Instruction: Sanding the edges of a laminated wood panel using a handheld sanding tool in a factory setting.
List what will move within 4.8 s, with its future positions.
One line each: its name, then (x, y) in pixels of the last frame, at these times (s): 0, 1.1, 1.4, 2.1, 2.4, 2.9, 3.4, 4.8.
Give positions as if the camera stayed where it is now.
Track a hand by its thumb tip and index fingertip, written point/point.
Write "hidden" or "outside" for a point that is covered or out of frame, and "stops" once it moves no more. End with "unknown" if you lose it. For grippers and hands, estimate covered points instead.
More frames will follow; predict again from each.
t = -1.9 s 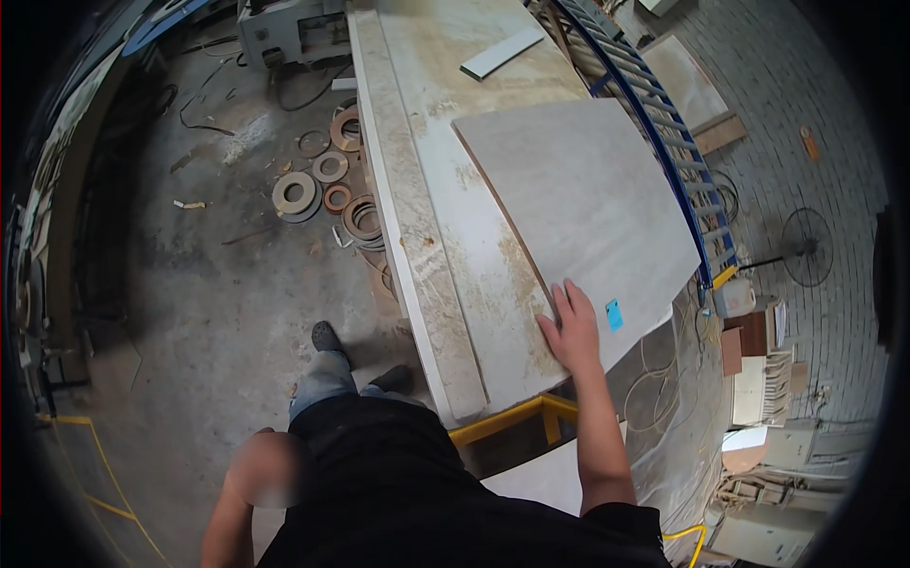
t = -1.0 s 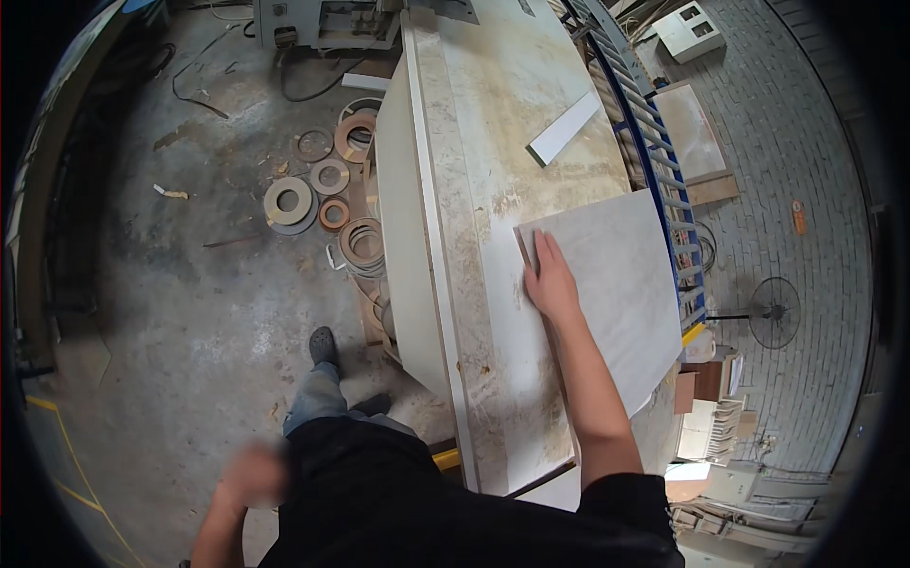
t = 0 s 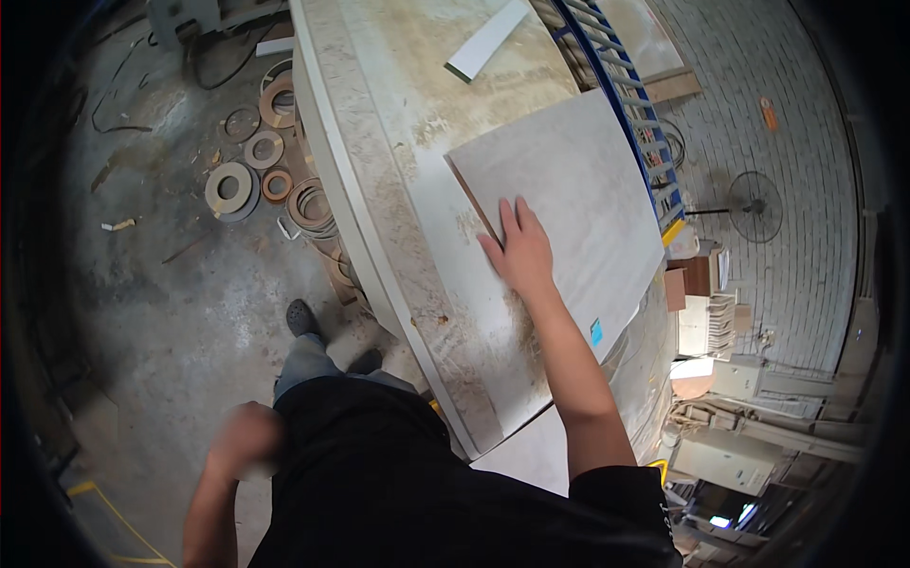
left hand: (269, 459)/(268, 447) (275, 463)/(276, 456) (273, 472)/(272, 466) (262, 474)/(260, 464) (251, 466)/(250, 455) (242, 460)/(241, 450) (257, 443)/(256, 438) (296, 526)/(292, 518)
right hand: (490, 240)/(508, 204) (544, 343)/(564, 321) (502, 266)/(518, 238) (444, 149)/(453, 149) (445, 150)/(457, 152) (457, 176)/(469, 154) (547, 347)/(577, 328) (493, 381)/(498, 377)

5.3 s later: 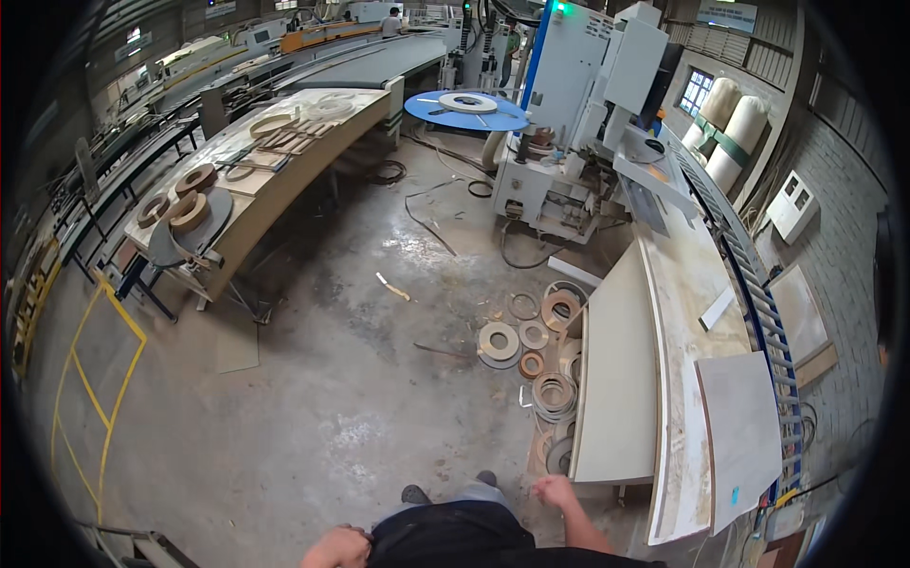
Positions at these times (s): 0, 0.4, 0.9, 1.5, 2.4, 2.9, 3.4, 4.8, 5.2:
grey laminated wood panel with blue sticker: (741, 430) (741, 430) (741, 430) (741, 430) (741, 430) (741, 430) (741, 430) (766, 421) (750, 418)
left hand: (367, 556)/(364, 551) (349, 546)/(348, 546) (356, 542)/(355, 544) (416, 558)/(407, 554) outside (699, 555)/(702, 549) (706, 544)/(697, 549) (741, 505)/(730, 501) (731, 524)/(720, 527)
right hand: (534, 485)/(535, 490) (517, 489)/(515, 492) (536, 490)/(531, 487) (560, 565)/(559, 560) outside outside (763, 502)/(757, 502) (760, 366)/(754, 356) (743, 368)/(734, 367)

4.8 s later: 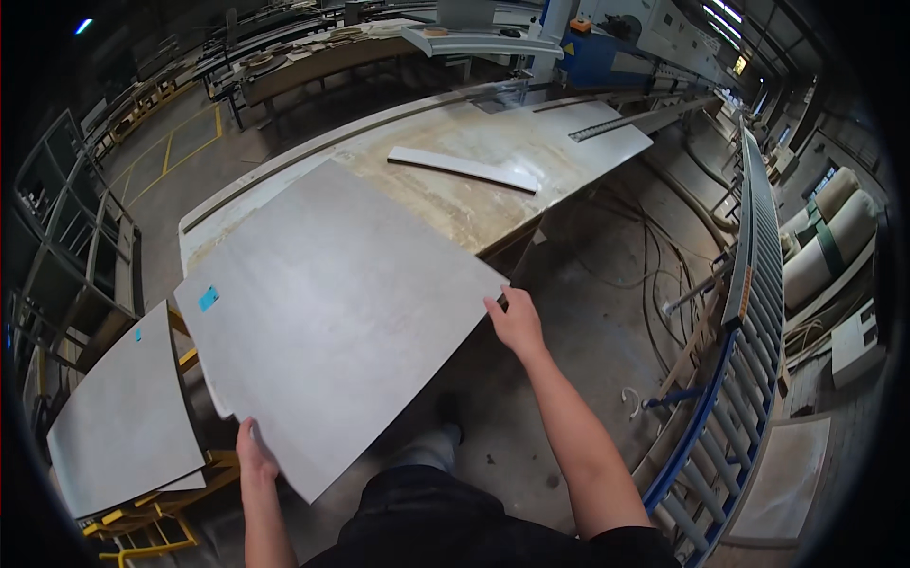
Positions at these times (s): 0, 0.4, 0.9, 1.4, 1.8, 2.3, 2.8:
grey laminated wood panel with blue sticker: (327, 312) (336, 296) (357, 260) (374, 252) (415, 249) stops
left hand: (249, 417)/(269, 412) (255, 459)/(263, 456) (248, 413)/(258, 432) (284, 381)/(252, 389) (360, 309)/(330, 291) (487, 264)/(469, 240) (338, 342)/(309, 338)
right hand: (487, 301)/(502, 288) (453, 278)/(472, 291) (454, 275)/(471, 289) (455, 272)/(469, 286) (506, 303)/(501, 318) (599, 450)/(594, 456) (589, 373)/(585, 378)

